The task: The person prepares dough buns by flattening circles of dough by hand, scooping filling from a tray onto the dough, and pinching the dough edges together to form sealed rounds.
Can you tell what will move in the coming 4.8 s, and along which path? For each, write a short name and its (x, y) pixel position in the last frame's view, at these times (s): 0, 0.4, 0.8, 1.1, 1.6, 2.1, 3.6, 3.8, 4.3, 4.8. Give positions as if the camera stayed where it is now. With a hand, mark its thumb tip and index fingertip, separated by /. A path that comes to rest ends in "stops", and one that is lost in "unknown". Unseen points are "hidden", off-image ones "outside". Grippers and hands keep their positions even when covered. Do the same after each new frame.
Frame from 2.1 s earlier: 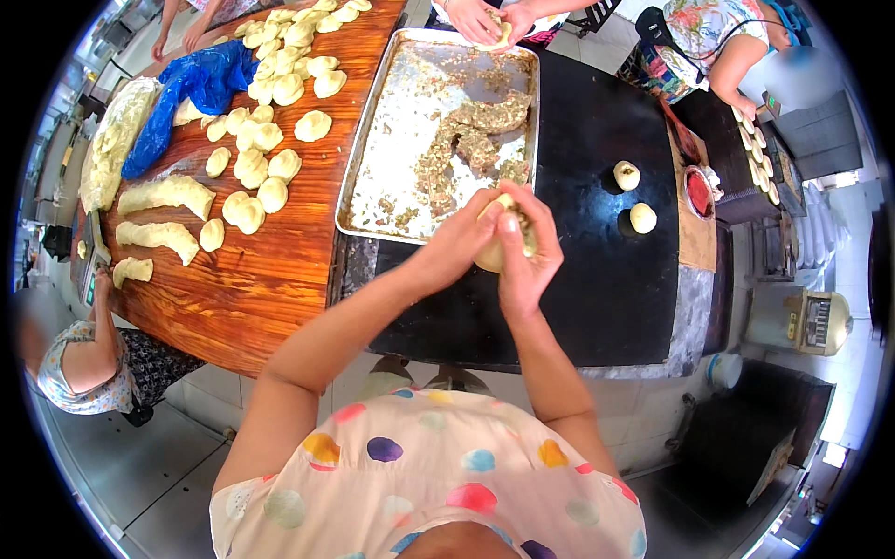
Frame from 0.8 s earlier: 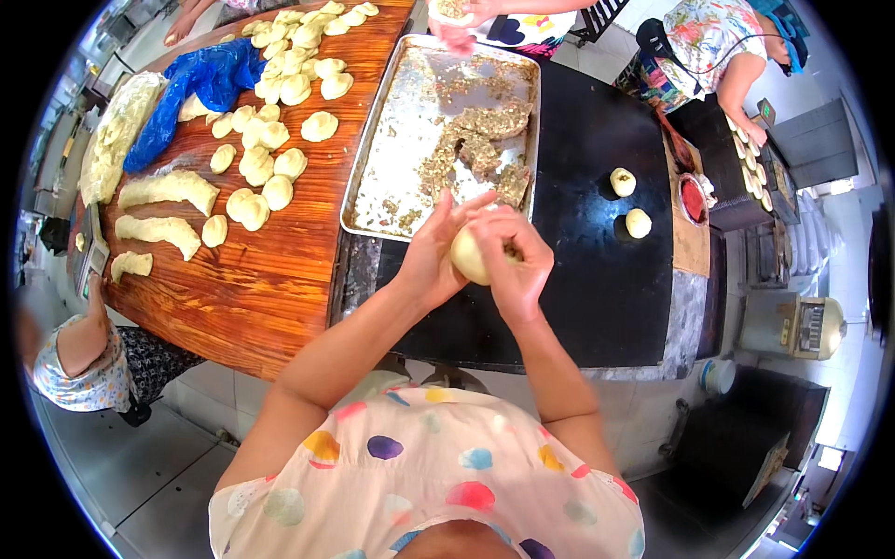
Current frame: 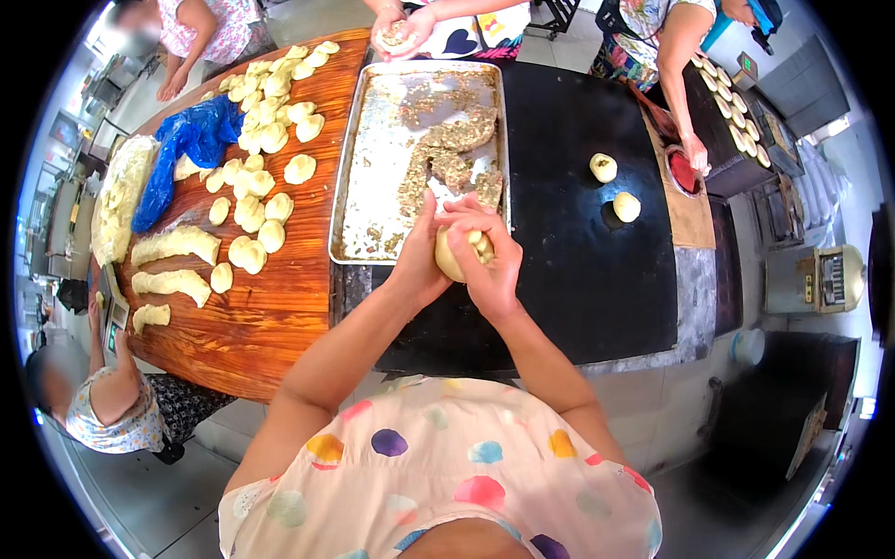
filled dough bun: (461, 252) (466, 265) (461, 268) (475, 274) (471, 273) (482, 265) (598, 200) stops
round piece of dough: (271, 236) (271, 236) (271, 236) (271, 236) (271, 236) (271, 236) (271, 236) (271, 236) (271, 237) (380, 289)
round piece of dough: (255, 257) (255, 257) (255, 257) (255, 257) (255, 257) (255, 257) (255, 257) (255, 257) (251, 260) (328, 309)
left hand: (427, 199)/(477, 201) (465, 212)/(498, 225) (447, 225)/(479, 228) (453, 205)/(491, 228) (450, 228)/(475, 239) (469, 261)/(472, 252) (290, 286)/(289, 283) (257, 274)/(254, 278) (265, 254)/(262, 263) (335, 310)/(332, 306)
right hand: (452, 237)/(457, 221) (448, 265)/(453, 220) (468, 243)/(493, 203) (449, 258)/(455, 217) (470, 236)/(457, 229) (496, 222)/(474, 231) (548, 225)/(553, 213) (394, 253)/(391, 245) (279, 232)/(291, 233) (407, 285)/(411, 272)

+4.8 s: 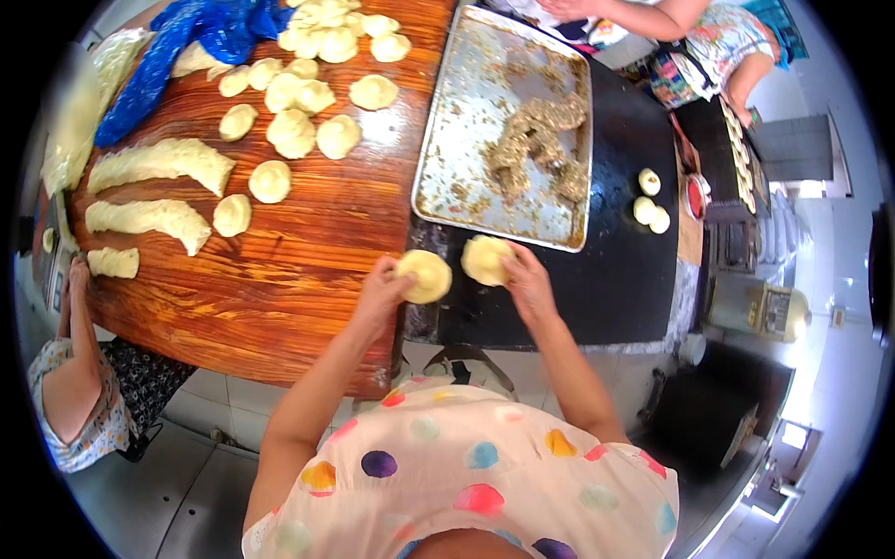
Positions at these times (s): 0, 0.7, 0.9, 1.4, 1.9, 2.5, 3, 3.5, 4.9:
round piece of dough: (487, 260) (556, 303) (561, 300) (563, 300) (561, 297) (558, 298) (470, 243) (459, 246) (535, 210)
round piece of dough: (422, 277) (492, 293) (506, 296) (499, 302) (499, 297) (508, 303) (500, 300) stops
lump of minced filling: hidden hidden hidden hidden hidden hidden hidden (487, 191) (521, 208)
left hand: (412, 275)/(404, 270) (520, 330)/(532, 306) (501, 326)/(516, 312) (487, 331)/(510, 301) (496, 336)/(518, 307) (525, 299)/(520, 288) (448, 234)/(452, 228) (432, 240)/(438, 230) (513, 191)/(516, 187)
right hand: (501, 257)/(499, 242) (553, 272)/(578, 266) (552, 270)/(577, 259) (562, 252)/(585, 243) (555, 278)/(579, 267) (556, 294)/(564, 298) (512, 181)/(527, 175) (480, 203)/(499, 176) (569, 205)/(554, 183)

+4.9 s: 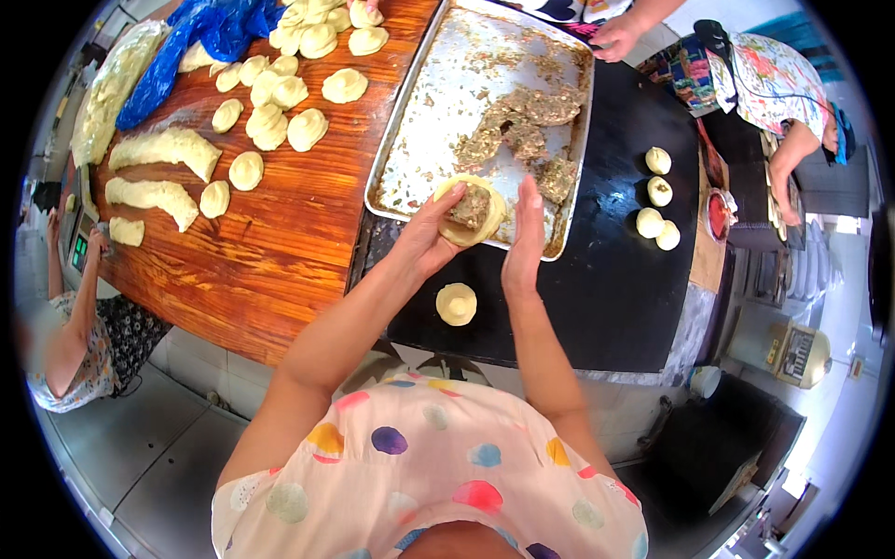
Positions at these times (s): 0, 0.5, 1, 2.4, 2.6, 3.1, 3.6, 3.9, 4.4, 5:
round piece of dough: (468, 210) (493, 225) (503, 233) (486, 219) (478, 214) (476, 240) (545, 238) (556, 252) (576, 257) (596, 280)
lump of minced filling: (470, 207) (497, 233) (503, 230) (489, 216) (477, 211) (475, 238) (524, 242) (557, 246) (581, 248) (602, 283)
left hand: (458, 188)/(470, 183) (502, 214)/(498, 201) (495, 191)/(511, 205) (479, 169)/(500, 189) (459, 178)/(487, 178) (457, 184)/(484, 190) (539, 200)/(552, 199) (561, 194)/(573, 208) (578, 218)/(583, 220) (617, 277)/(610, 239)
right hand: (521, 206)/(517, 181) (524, 210)/(513, 194) (544, 201)/(508, 188) (515, 201)/(505, 189) (500, 198)/(495, 185) (497, 212)/(483, 203) (566, 221)/(563, 204) (612, 244)/(586, 205) (612, 248)/(592, 219) (565, 282)/(636, 241)

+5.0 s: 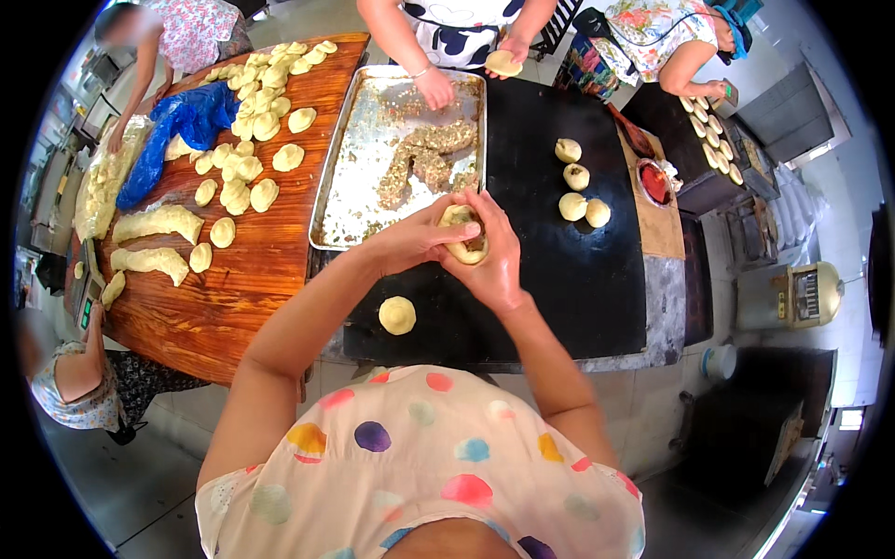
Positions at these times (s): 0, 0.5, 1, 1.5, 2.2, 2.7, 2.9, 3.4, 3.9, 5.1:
round piece of dough: (464, 233) (459, 251) (461, 242) (481, 256) (459, 262) (460, 265) (429, 258) (443, 261) (438, 268) (523, 259)
lump of minced filling: (471, 235) (465, 252) (470, 236) (484, 253) (470, 259) (462, 260) (458, 260) (450, 261) hidden hidden
left hand: (474, 221)/(480, 203) (467, 237)/(473, 210) (442, 196)/(479, 204) (469, 233)/(483, 211) (450, 217)/(477, 220) (443, 209)/(483, 215) (426, 215)/(462, 212) (433, 217)/(469, 223) (438, 225)/(470, 223) (406, 296)/(403, 289)
right hand: (440, 244)/(475, 184) (438, 260)/(459, 208) (437, 254)/(461, 202) (453, 257)/(463, 229) (439, 255)/(458, 241) (450, 251)/(458, 243) (423, 253)/(443, 222) (422, 259)/(456, 207) (423, 263)/(433, 223) (551, 243)/(531, 241)

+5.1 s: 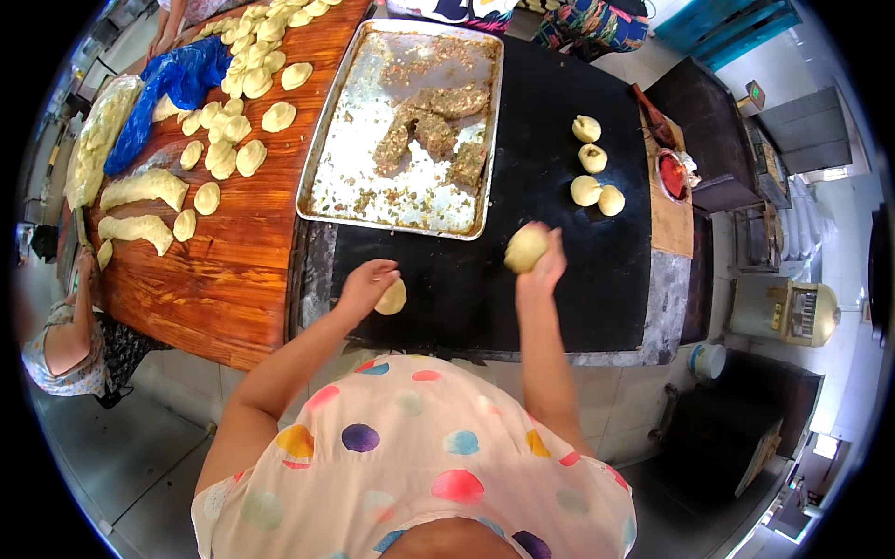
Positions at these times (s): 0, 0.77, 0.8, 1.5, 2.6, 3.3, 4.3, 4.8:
round piece of dough: (527, 247) (554, 151) stops
round piece of dough: (390, 295) (454, 300) (464, 298) (462, 300) (465, 294) (469, 299) (323, 270) (319, 273)
left hand: (397, 275)/(394, 266) (446, 301)/(440, 298) (454, 303)/(450, 300) (404, 300)/(409, 304) (367, 308)/(375, 308) (380, 298)/(388, 302) (300, 259)/(323, 252) (297, 261)/(319, 254)
right hand: (559, 231)/(537, 227) (504, 274)/(506, 265) (500, 277)/(502, 267) (460, 266)/(487, 246) (461, 276)/(487, 259) (485, 289)/(509, 282) (393, 165)/(381, 156) (406, 215)/(399, 194)

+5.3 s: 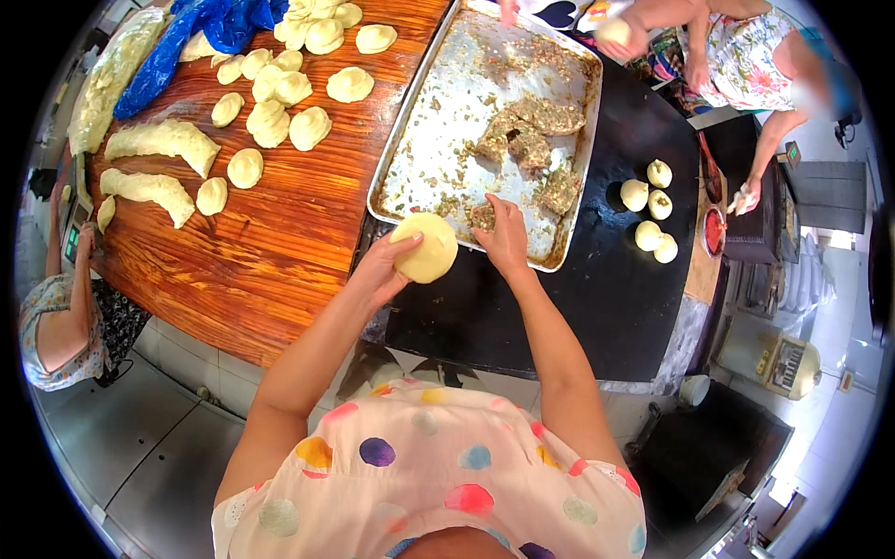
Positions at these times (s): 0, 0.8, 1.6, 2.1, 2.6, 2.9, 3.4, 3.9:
round piece of dough: (424, 247) (431, 219) (502, 235) (515, 252) (510, 252) (502, 256) (538, 243) (518, 246)
lump of minced filling: (481, 217) (493, 207) (502, 234) (515, 254) (511, 249) (500, 254) (537, 242) (518, 246)
left hand: (419, 233)/(429, 225) (425, 199)/(438, 198) (496, 212)/(505, 203) (523, 236)/(527, 221) (523, 213)/(530, 223) (495, 201)/(512, 234) (527, 198)/(540, 201) (526, 213)/(526, 210)
right hand: (477, 232)/(492, 196) (488, 215)/(498, 196) (549, 222)/(515, 202) (563, 221)/(518, 207) (548, 236)/(527, 214) (531, 232)/(512, 212) (585, 232)/(561, 207) (560, 223)/(540, 197)

